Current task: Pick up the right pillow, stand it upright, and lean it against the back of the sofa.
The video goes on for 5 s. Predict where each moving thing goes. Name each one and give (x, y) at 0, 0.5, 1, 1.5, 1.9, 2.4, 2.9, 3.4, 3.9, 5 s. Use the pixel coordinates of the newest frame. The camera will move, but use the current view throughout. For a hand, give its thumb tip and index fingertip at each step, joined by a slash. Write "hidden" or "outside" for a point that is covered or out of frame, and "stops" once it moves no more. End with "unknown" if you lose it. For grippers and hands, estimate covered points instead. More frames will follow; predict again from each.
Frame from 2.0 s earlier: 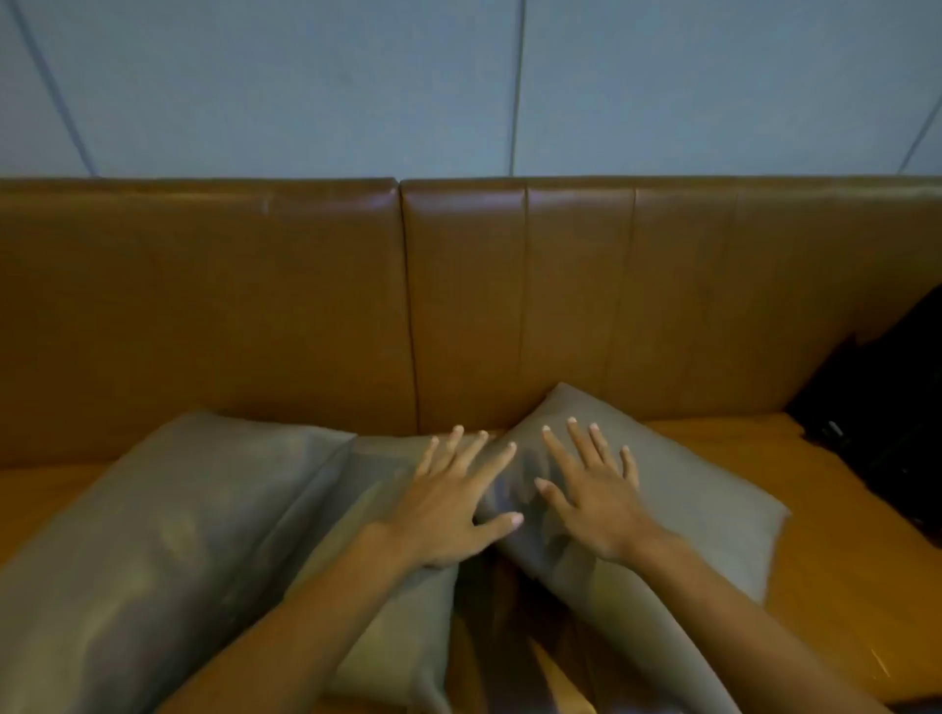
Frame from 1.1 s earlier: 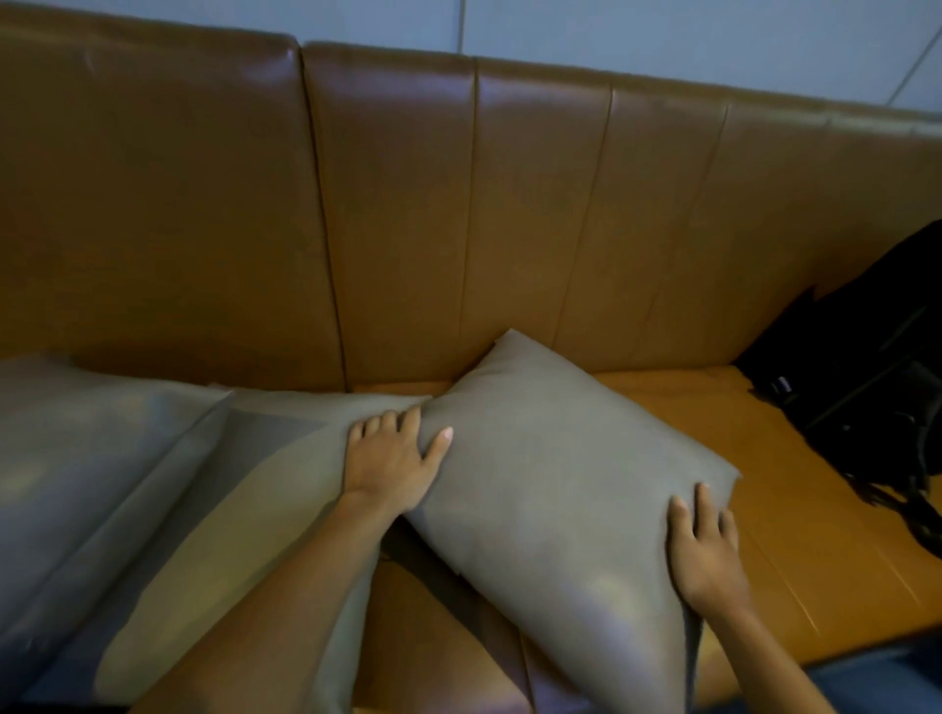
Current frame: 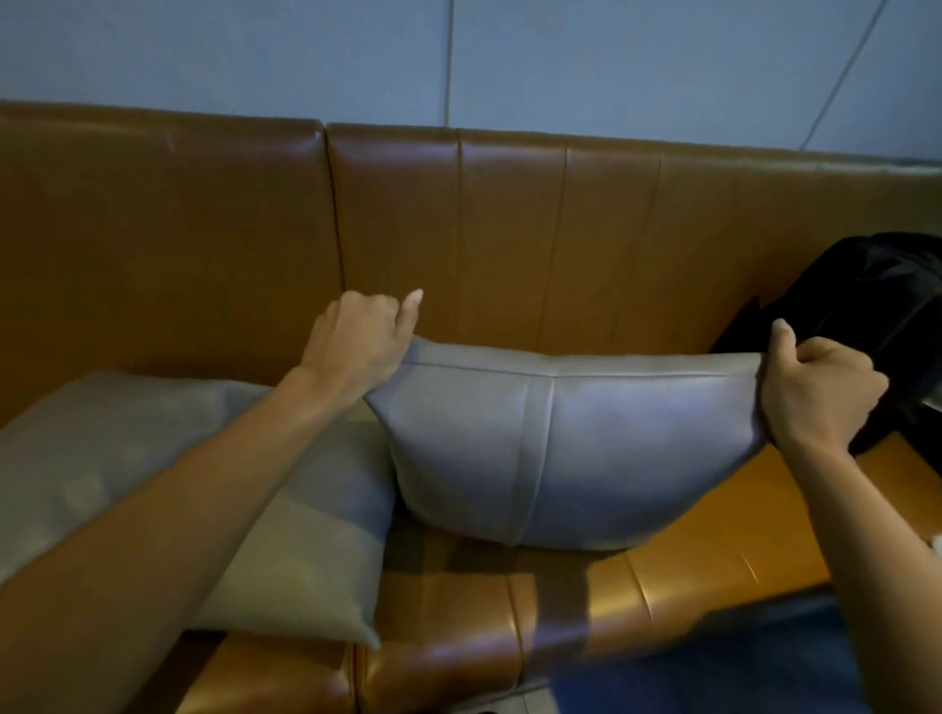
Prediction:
gray leather pillow: (559, 442) (562, 432) (565, 426) (556, 414) (541, 330) (531, 315) (531, 312) (522, 310) stops
left hand: (420, 291)/(394, 344) (404, 367)/(411, 332) (412, 337)/(403, 288) (454, 449)/(419, 366) (475, 351)/(437, 301) (482, 317)/(447, 293) (487, 306)/(456, 285) (478, 414)/(441, 362) (456, 435)/(436, 394) (461, 428)/(434, 384)
right hand: (791, 317)/(776, 372) (814, 345)/(781, 360) (756, 348)/(788, 340) (626, 490)/(673, 432) (619, 354)/(656, 329) (616, 305)/(637, 296) (599, 292)/(634, 279) (480, 300)/(500, 235) (449, 304)/(449, 238) (450, 320)/(449, 262)

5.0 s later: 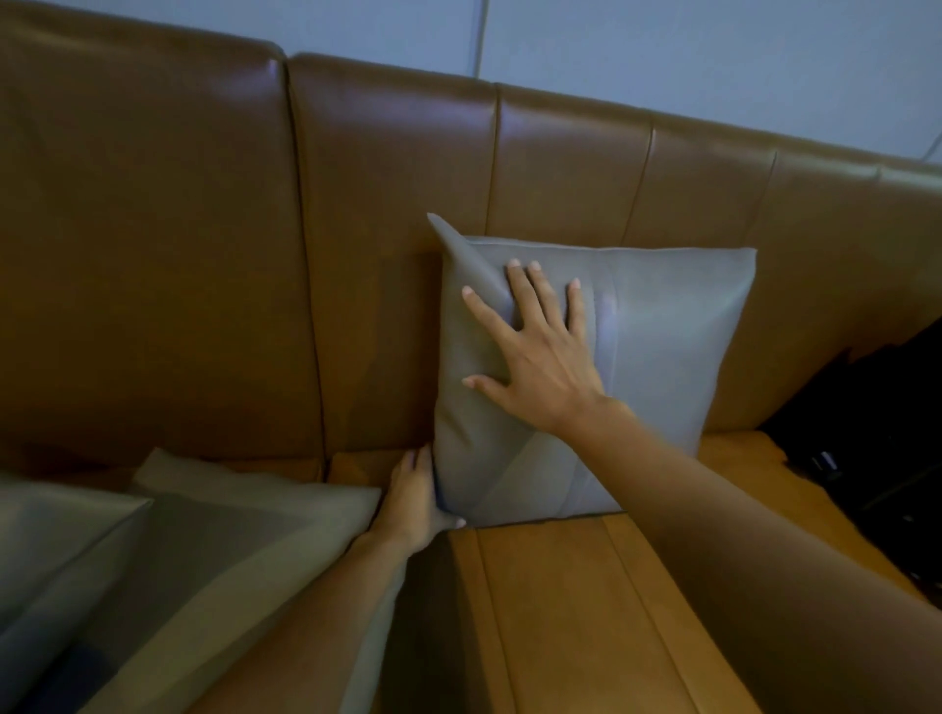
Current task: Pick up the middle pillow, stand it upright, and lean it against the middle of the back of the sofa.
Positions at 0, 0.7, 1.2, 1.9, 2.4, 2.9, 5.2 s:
light gray-green leather pillow: (221, 596) (227, 706) outside outside outside outside outside
large gray leather pillow: (44, 567) (44, 567) (44, 567) outside outside hidden outside
left hand: (470, 525)/(432, 451) outside/(19, 654) outside/(27, 653) outside/(12, 621) unknown
right hand: (469, 374)/(474, 285) outside/(362, 654) outside outside outside (163, 556)/(231, 595) (201, 646)/(268, 560)

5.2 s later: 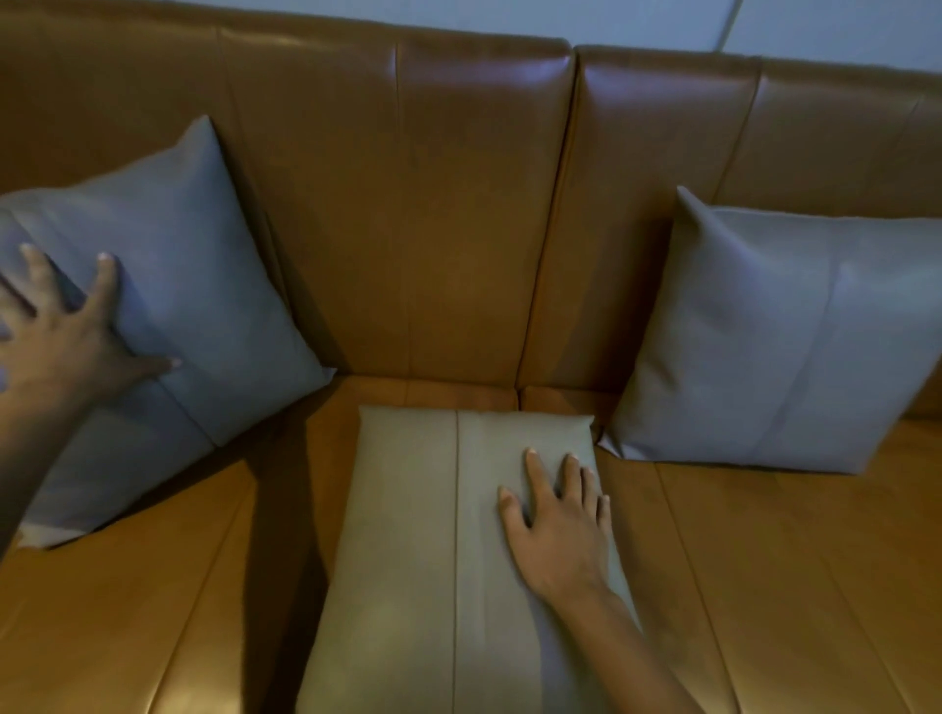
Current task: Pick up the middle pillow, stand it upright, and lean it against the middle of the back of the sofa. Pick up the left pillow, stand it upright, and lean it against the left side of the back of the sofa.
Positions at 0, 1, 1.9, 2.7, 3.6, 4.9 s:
light gray-green leather pillow: (468, 574) (466, 589) (480, 542) (520, 317) stops
large gray leather pillow: (132, 339) (122, 339) (122, 339) (122, 339) (103, 352) (354, 500)
left hand: (170, 373)/(103, 259) (462, 599)/(435, 517) (413, 475)/(378, 458) (467, 337)/(399, 288) (121, 260)/(83, 233) (243, 387)/(217, 338)
right hand: (511, 491)/(535, 448) (485, 467)/(493, 426) (594, 467)/(603, 457) (595, 324)/(652, 288) (326, 300)/(363, 236) (391, 371)/(413, 319)

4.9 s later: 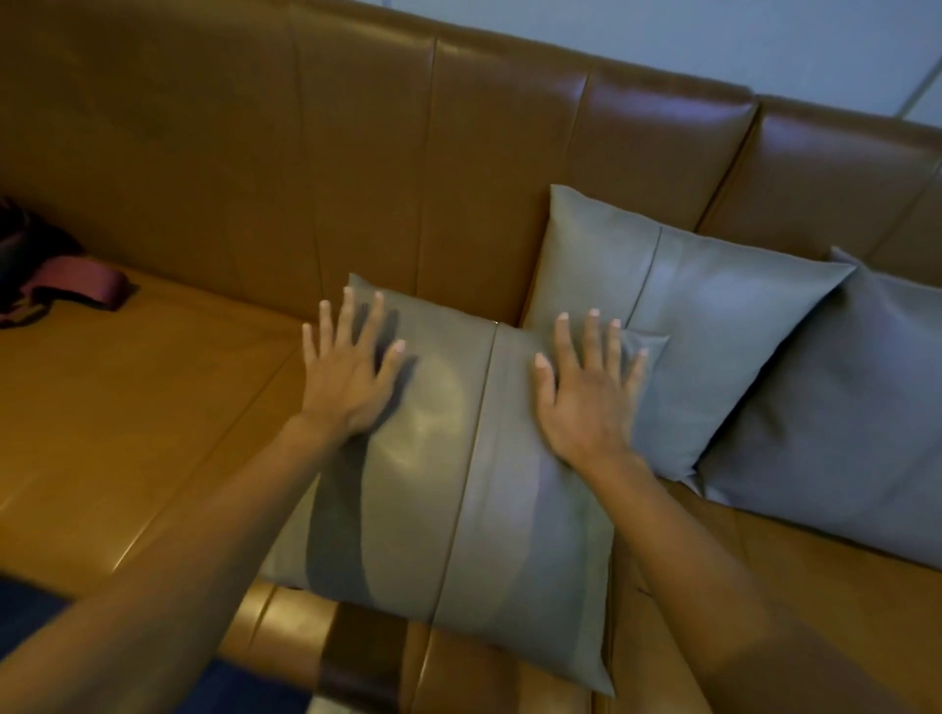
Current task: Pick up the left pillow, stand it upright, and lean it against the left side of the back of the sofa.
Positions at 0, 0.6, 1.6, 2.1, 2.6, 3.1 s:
large gray leather pillow: (464, 471) (468, 472) (439, 434) (386, 266) (396, 293) (399, 290)
left hand: (403, 351)/(384, 305) (341, 454)/(322, 407) (318, 326)/(311, 329) (284, 201)/(256, 197) (362, 274)/(281, 256) (408, 281)/(391, 224)
right hand: (534, 364)/(555, 322) (570, 451)/(592, 404) (593, 414)/(572, 405) (509, 279)/(514, 267) (494, 302)/(526, 276) (517, 280)/(524, 232)

